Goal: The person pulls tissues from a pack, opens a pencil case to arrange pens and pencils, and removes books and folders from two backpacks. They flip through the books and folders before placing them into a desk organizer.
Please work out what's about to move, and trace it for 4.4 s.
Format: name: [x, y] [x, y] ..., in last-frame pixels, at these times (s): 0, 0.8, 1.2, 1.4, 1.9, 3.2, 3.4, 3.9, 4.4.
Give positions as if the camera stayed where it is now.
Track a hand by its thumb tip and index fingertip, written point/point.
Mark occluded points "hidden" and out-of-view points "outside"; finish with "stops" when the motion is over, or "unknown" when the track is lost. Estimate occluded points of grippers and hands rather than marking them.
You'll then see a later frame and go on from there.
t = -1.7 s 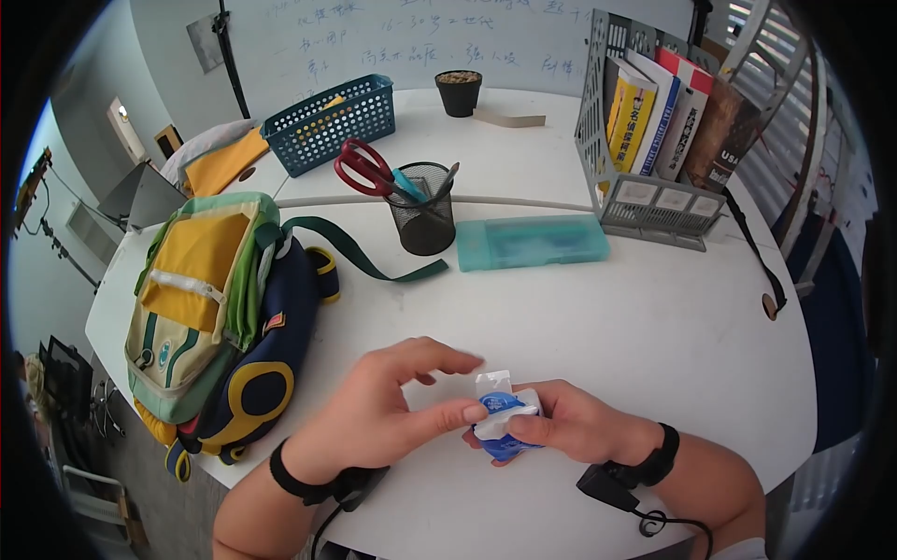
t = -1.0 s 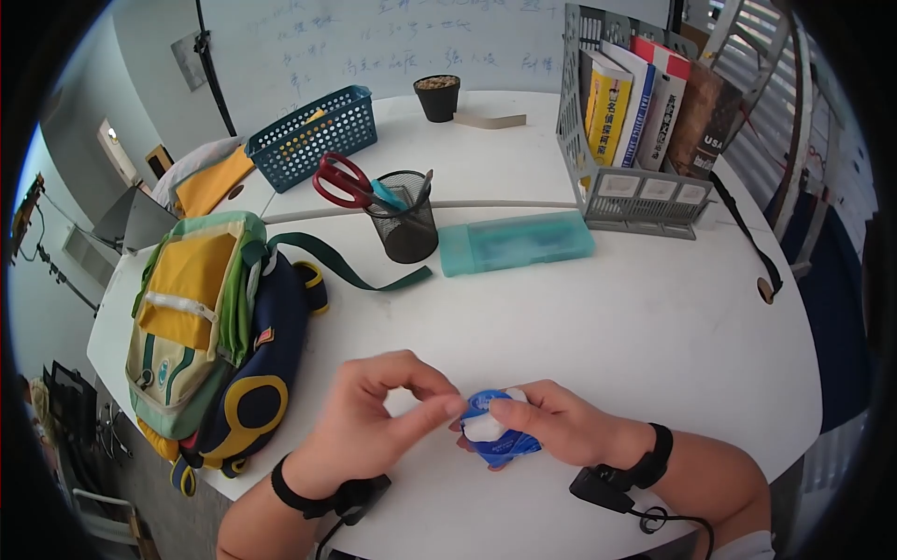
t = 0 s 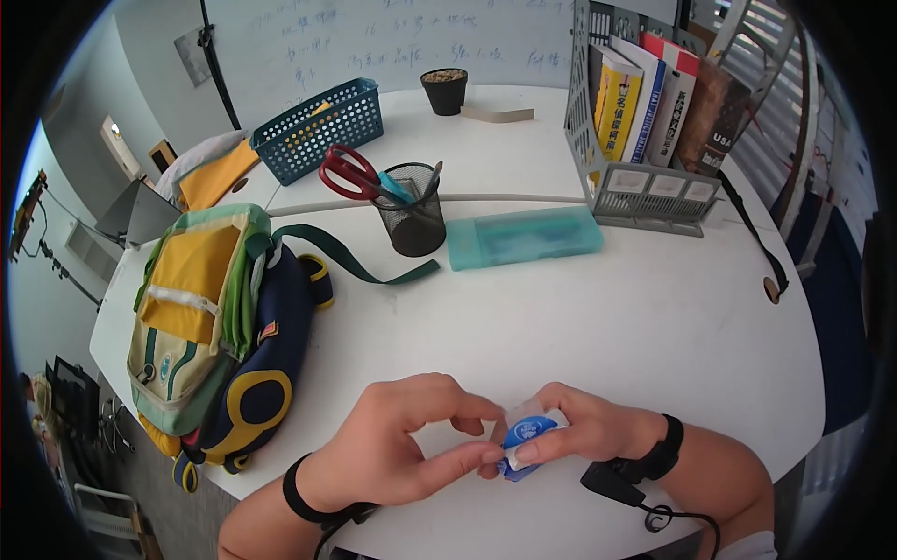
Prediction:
blue tissue pack: [527, 441] [497, 427] [504, 429] [509, 428] [496, 415] [648, 252] [650, 235] stops
translucent teal pencil case: [524, 238] [524, 238] [524, 238] [524, 238] [524, 238] [537, 248] [535, 315] [514, 408] [507, 418]
left hand: [490, 451]/[492, 431] [461, 408]/[457, 396] [470, 425]/[476, 412] [481, 429]/[492, 417] [412, 411]/[444, 403] [484, 285]/[482, 254] [469, 358]/[478, 317] [501, 447]/[500, 375] [499, 451]/[506, 393]
right hand: [512, 449]/[491, 457] [491, 423]/[468, 415] [493, 408]/[472, 415] [498, 405]/[475, 415] [492, 409]/[475, 401] [661, 296]/[661, 261] [648, 293]/[647, 271] [564, 444]/[560, 377] [552, 449]/[544, 386]

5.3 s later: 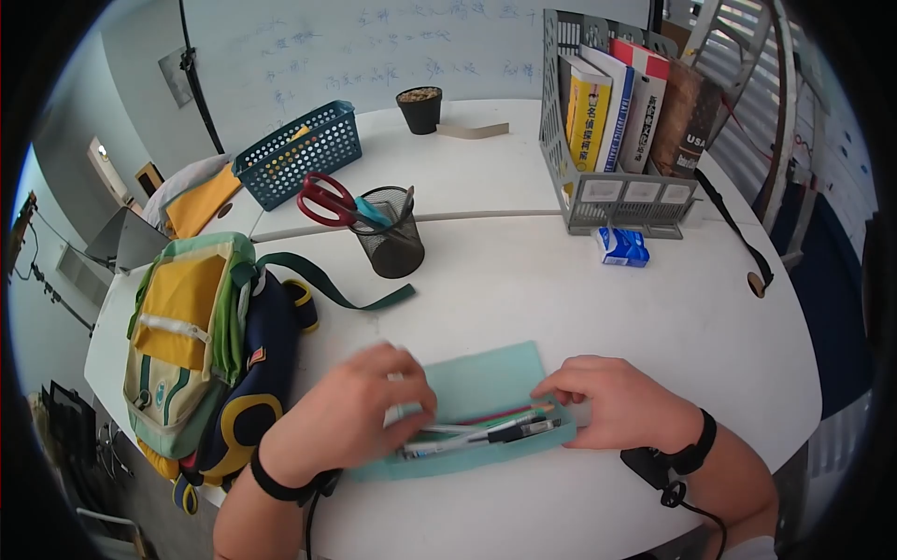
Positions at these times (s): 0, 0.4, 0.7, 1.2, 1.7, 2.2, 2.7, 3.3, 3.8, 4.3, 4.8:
translucent teal pencil case: [465, 431] [471, 450] [458, 432] [467, 390] [474, 386] [477, 413] [504, 504] [511, 498] [524, 519] [520, 509] [531, 519]
clear gel pen with black grip and cap: [484, 438] hidden hidden hidden hidden [503, 362] stops
teal pencil: hidden [481, 447] [483, 421] [485, 373] [487, 327] [480, 320] stops
clear gel pen with black grip, uncapped: hidden hidden hidden hidden hidden hidden [496, 428] [505, 412] [505, 407] [499, 406] [511, 405]
left hand: [417, 414]/[429, 382] [439, 507]/[457, 428] [398, 481]/[443, 404] [412, 414]/[421, 382] [413, 370]/[430, 360] [399, 380]/[427, 369] [435, 533]/[480, 499] [452, 549]/[464, 534] outside/[530, 545] outside/[568, 524] [467, 426]/[457, 336]
right hand: [564, 446]/[534, 390] [552, 441]/[528, 407] [548, 442]/[539, 405] [552, 378]/[547, 377] [570, 348]/[555, 367] [564, 363]/[548, 343] [542, 419]/[545, 398] [541, 429]/[550, 393] [551, 437]/[546, 392] [554, 418]/[560, 391] [586, 484]/[571, 472]

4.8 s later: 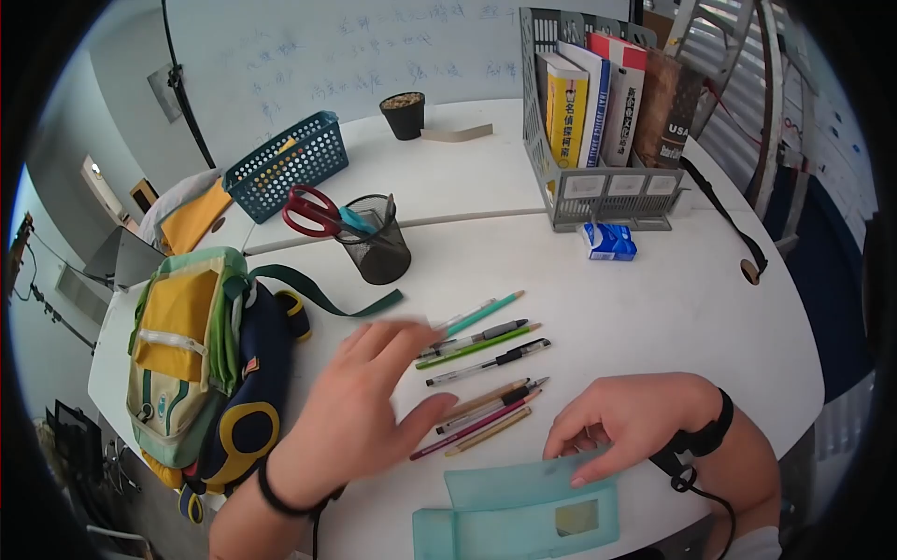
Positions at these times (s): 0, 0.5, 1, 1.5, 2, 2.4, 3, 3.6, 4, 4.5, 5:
translucent teal pencil case: [516, 518] [508, 494] [506, 484] [499, 466] [494, 444] [501, 433] [501, 438] [501, 440] [500, 440] [489, 444] [491, 446]
clear gel pen with black grip and cap: [488, 364] [491, 358] [488, 338] [483, 336] [477, 291] [509, 434] [498, 435] [504, 427] [508, 424] [502, 429] [501, 428]
pink pencil: [475, 426] [486, 385] [469, 362] [473, 371] [410, 419] stops
teal pencil: [469, 319] [475, 320] [485, 334] [479, 328] [465, 333] stops
white translucent pen: [455, 319] [455, 319] [455, 319] [455, 319] [455, 319] [455, 319] [455, 319] [455, 319] [455, 319] [455, 319] [423, 322]
clear gel pen with black grip, uncapped: [493, 405] [488, 376] [480, 355] [482, 359] hidden hidden hidden [489, 387] stops
natural wood pencil: [484, 400] [475, 369] [473, 360] [471, 349] [462, 358] stops
natural wood pencil: [489, 431] [491, 394] [486, 372] [481, 350] [471, 364] stops
left hand: [452, 427]/[437, 339] [471, 402]/[455, 313] [452, 377]/[456, 337] [453, 371]/[450, 333] [440, 333]/[432, 325] [457, 456]/[468, 443] [468, 449]/[458, 448] [466, 450]/[457, 451] [469, 442]/[466, 439] [404, 357]/[399, 350] [399, 351]/[392, 342]
right hand: [575, 482]/[560, 470] [544, 442]/[527, 435] [563, 449]/[534, 436] [550, 421]/[535, 413] [543, 407]/[534, 396] [546, 386]/[531, 389] [547, 426]/[531, 395] [551, 432]/[535, 394] [553, 430]/[548, 398] stops

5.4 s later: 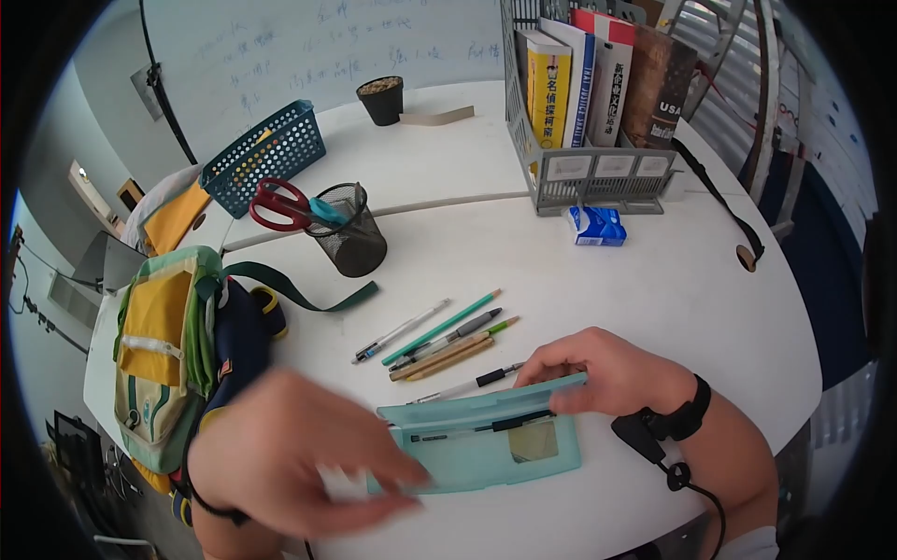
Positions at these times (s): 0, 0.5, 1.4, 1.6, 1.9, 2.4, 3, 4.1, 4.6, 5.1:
translucent teal pencil case: [476, 442] [472, 456] [466, 485] [459, 492] [459, 492] [459, 492] [459, 492] [459, 492] [466, 494] [459, 513]
clear gel pen with black grip and cap: [484, 427] [487, 469] [473, 511] [451, 493] [463, 465] [345, 389] [417, 421] [473, 499] [480, 506] [454, 535]
left hand: [400, 502]/[415, 487] [461, 484]/[456, 469] [436, 518]/[433, 515] [409, 504]/[408, 503] [404, 477]/[391, 465] [284, 413]/[285, 413] [350, 438]/[353, 412] [409, 505]/[425, 488] [443, 541]/[465, 511] [371, 530]/[360, 509]
right hand: [535, 417]/[527, 395] [532, 399]/[543, 408] [522, 463]/[529, 439] [563, 350]/[549, 383] [525, 472]/[532, 474] [577, 355]/[582, 367] [536, 424]/[499, 392] [569, 462]/[586, 440] [529, 462]/[541, 443] [551, 491]/[513, 474]

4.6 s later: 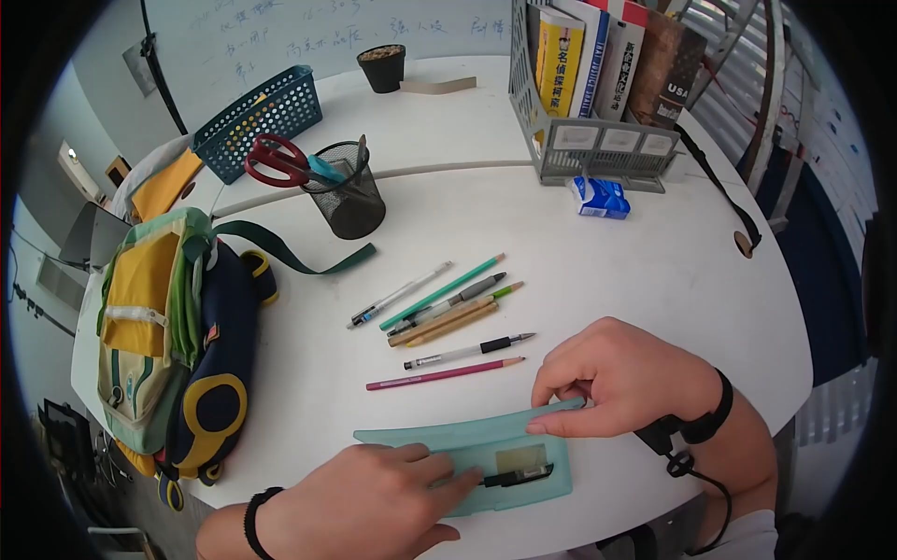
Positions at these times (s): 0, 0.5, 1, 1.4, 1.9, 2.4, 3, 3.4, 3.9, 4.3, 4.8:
translucent teal pencil case: [469, 469] [461, 490] [460, 482] [465, 454] [477, 436] [471, 428] [459, 443] [460, 443] [462, 439] [471, 431] [460, 443]
clear gel pen with black grip and cap: [489, 480] [467, 513] [467, 513] [483, 483] [500, 468] [496, 466] [480, 476] stops
pink pencil: [446, 374] [446, 374] [451, 368] [449, 314] [486, 443] [495, 457] [480, 466] stops
teal pencil: [442, 291] [442, 291] [442, 291] [442, 291] [442, 291] [442, 291] [447, 288] [440, 297] [462, 378] [497, 443] [477, 457]
left hand: [449, 520]/[472, 487] [377, 510]/[365, 486] [382, 406]/[379, 396] [364, 404]/[355, 400] [418, 473]/[411, 470] [418, 488]/[463, 468] [403, 310]/[402, 302] [403, 312]/[396, 309] [399, 439]/[412, 404] [439, 464]/[463, 447] [355, 334]/[353, 326]
right hand: [540, 432]/[551, 412] [563, 464]/[523, 445] [550, 458]/[539, 436] [537, 403]/[540, 386] [538, 381]/[565, 375] [537, 379]/[535, 368] [550, 412]/[558, 392] [546, 408]/[555, 390] [538, 386]/[555, 382] [545, 356]/[537, 371] [560, 408]/[541, 390]

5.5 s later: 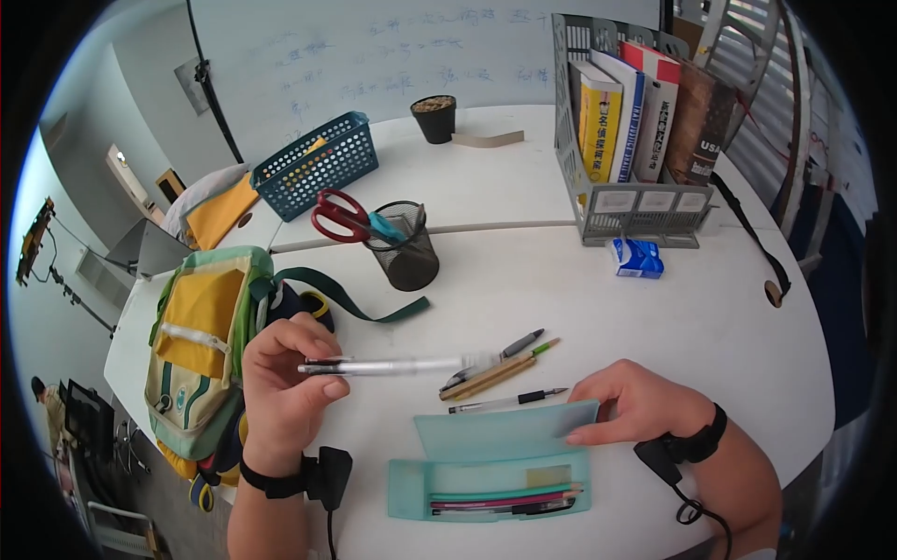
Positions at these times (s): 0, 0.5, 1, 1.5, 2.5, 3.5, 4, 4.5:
white translucent pen: [395, 367] [349, 371] [340, 389] [346, 397] [465, 467] [500, 484] stops
left hand: [347, 395]/[314, 357] [300, 353]/[279, 304] [333, 376]/[287, 334] [330, 374]/[283, 339] [420, 471]/[393, 469] [405, 380]/[388, 373] [464, 400]/[448, 377] [473, 400]/[469, 382]
right hand: [571, 442]/[567, 430] [570, 440]/[565, 427] [571, 436]/[564, 425] [572, 435]/[565, 424] [570, 437]/[567, 425] [574, 441]/[570, 429] [584, 463]/[556, 449] [583, 460]/[561, 446]

